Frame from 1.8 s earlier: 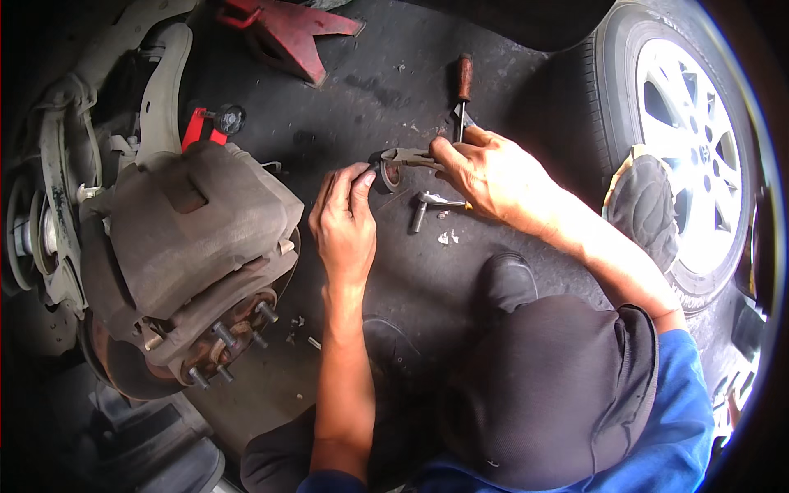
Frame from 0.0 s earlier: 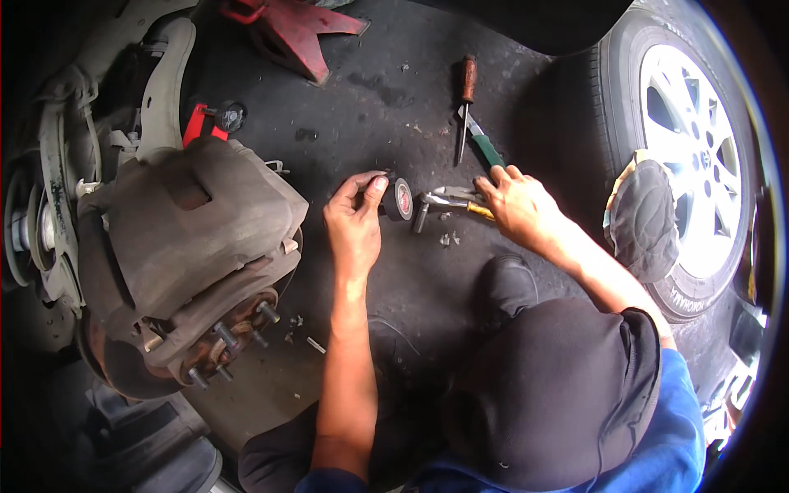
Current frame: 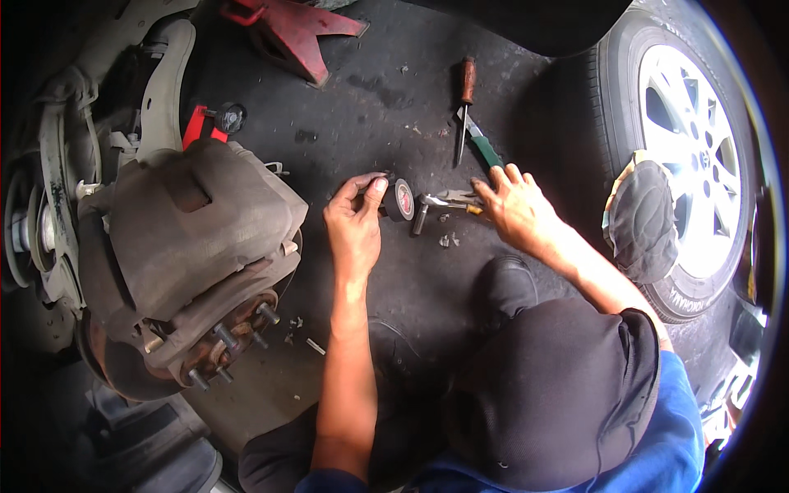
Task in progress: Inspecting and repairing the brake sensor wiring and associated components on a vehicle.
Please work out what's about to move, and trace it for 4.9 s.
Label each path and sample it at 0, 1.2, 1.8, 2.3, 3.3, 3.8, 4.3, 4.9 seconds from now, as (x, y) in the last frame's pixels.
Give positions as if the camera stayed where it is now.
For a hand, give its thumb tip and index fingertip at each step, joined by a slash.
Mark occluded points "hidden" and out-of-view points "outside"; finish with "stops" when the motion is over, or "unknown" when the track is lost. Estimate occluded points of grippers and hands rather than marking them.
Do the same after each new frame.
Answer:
metal cutting pliers: (466, 197) (491, 191) stops
roll of black electrical tape: (399, 200) (455, 191) hidden hidden (448, 188) stops
short strip of black tape: (378, 179) (390, 195) (404, 171) (432, 152) (366, 9) (223, 64) (236, 159) (217, 122)
left hand: (379, 181)/(379, 177) (373, 169)/(382, 174) (395, 171)/(400, 164) (424, 162)/(429, 154) (366, 151)/(250, 25) unknown
right hand: (480, 206)/(469, 176) (436, 216)/(450, 202) (413, 182)/(417, 163) (444, 166)/(443, 151) (359, 58)/(366, 53) (243, 69)/(239, 75) (241, 155)/(234, 160) (224, 113)/(216, 116)

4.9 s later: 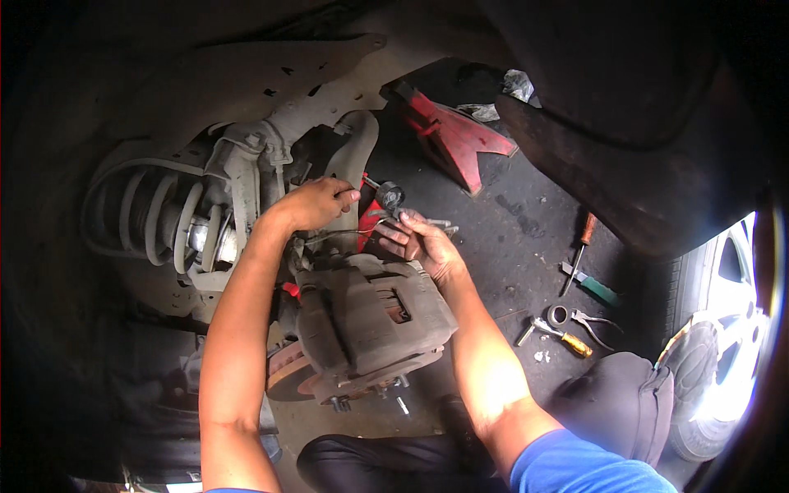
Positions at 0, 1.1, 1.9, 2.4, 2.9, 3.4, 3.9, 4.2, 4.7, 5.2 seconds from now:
short strip of black tape: (397, 216) (369, 178) (363, 180) (347, 182) (346, 177) stops
thin brake sensor wire: (357, 212) (352, 193) (352, 189) (341, 178) (340, 179) (337, 178) (336, 172) stops
left hand: (357, 191)/(347, 202) (355, 189)/(352, 184) (347, 186)/(353, 185) (346, 184)/(344, 180) (335, 179)/(339, 176) (334, 177)/(341, 177) (340, 175)/(339, 174) (334, 173)/(336, 176) (334, 174)/(334, 171) (338, 181)/(335, 173)
right hand: (405, 212)/(396, 209) (378, 170)/(371, 176) (364, 175)/(364, 175) (353, 182)/(356, 178) (353, 180)/(351, 169) (346, 181)/(347, 159) (343, 176)/(349, 150) (341, 178)/(347, 153) (337, 179)/(346, 165) (342, 179)/(348, 165)

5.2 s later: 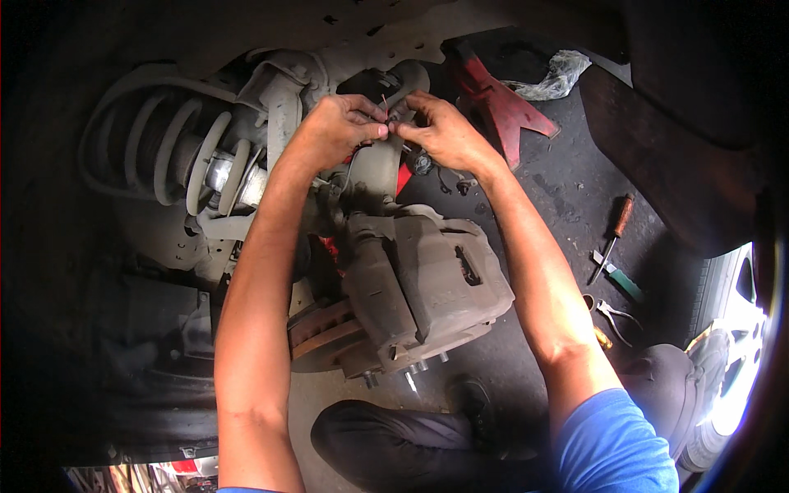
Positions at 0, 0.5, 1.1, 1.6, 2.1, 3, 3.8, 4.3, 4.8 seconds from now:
short strip of black tape: (391, 124) (382, 128) (385, 123) (380, 115) (375, 113) (370, 116) (377, 114) (371, 118) (368, 115)
thin brake sensor wire: (387, 120) (378, 122) (377, 121) (377, 114) (371, 111) (365, 120) (373, 114) (367, 120) (364, 120)
left hand: (385, 128)/(380, 120) (380, 129)/(374, 126) (381, 126)/(375, 127) (375, 115)/(366, 111) (372, 116)/(361, 115) (365, 114)/(359, 117) (373, 118)/(374, 106) (371, 120)/(362, 113) (363, 107)/(357, 108)
right hand: (390, 126)/(395, 114) (389, 132)/(392, 107) (387, 128)/(391, 108) (383, 116)/(394, 113) (382, 114)/(392, 107) (376, 124)/(383, 99) (380, 120)/(380, 114) (377, 121)/(383, 105) (378, 115)/(387, 94)

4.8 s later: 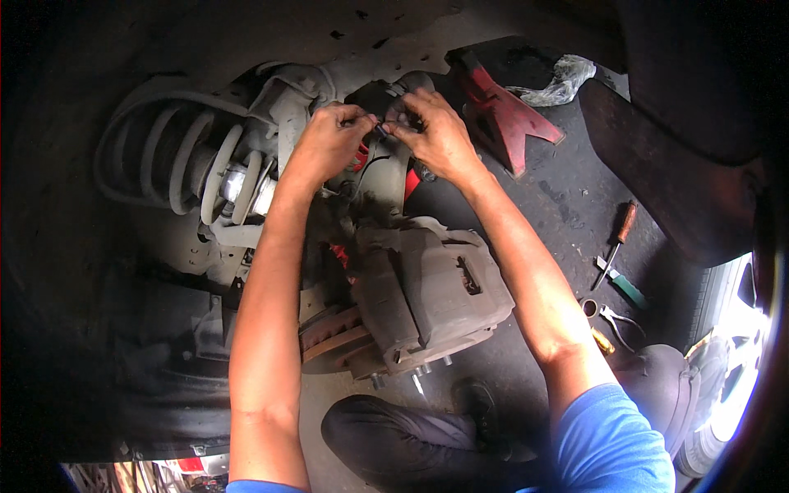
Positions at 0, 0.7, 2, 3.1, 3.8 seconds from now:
thin brake sensor wire: (376, 132) (385, 130) (378, 126) stops
left hand: (375, 119)/(369, 119) (380, 121)/(372, 125) (379, 113)/(370, 116) (388, 117)/(384, 113) (380, 127)/(377, 128)

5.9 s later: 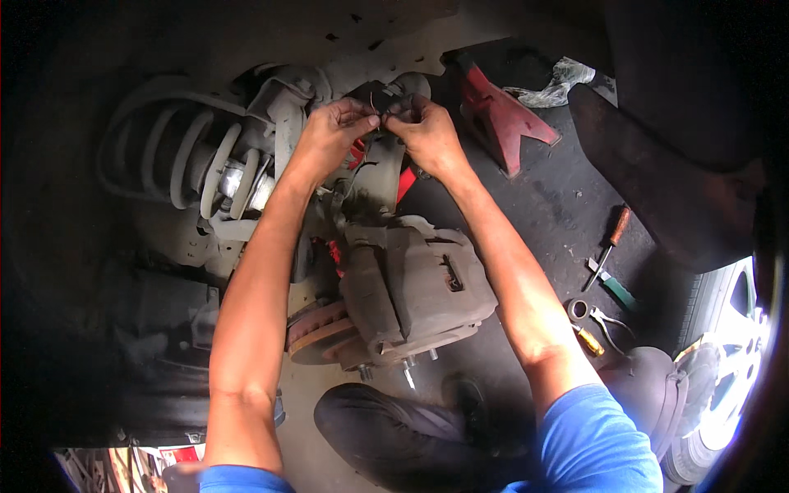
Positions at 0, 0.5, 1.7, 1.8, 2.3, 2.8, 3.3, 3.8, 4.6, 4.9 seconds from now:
left hand: (375, 116)/(374, 110) (370, 115)/(368, 114) (376, 134)/(370, 131) (379, 131)/(374, 131) (371, 128)/(372, 130) (379, 126)/(369, 122) (379, 117)/(369, 118) stops
right hand: (382, 115)/(392, 107) (382, 124)/(385, 113) (385, 126)/(392, 120) (389, 124)/(394, 118) (387, 128)/(385, 122) (382, 127)/(383, 121) (378, 121)/(374, 117) (374, 125)/(374, 116) (378, 122)/(378, 112) (383, 124)/(386, 113)

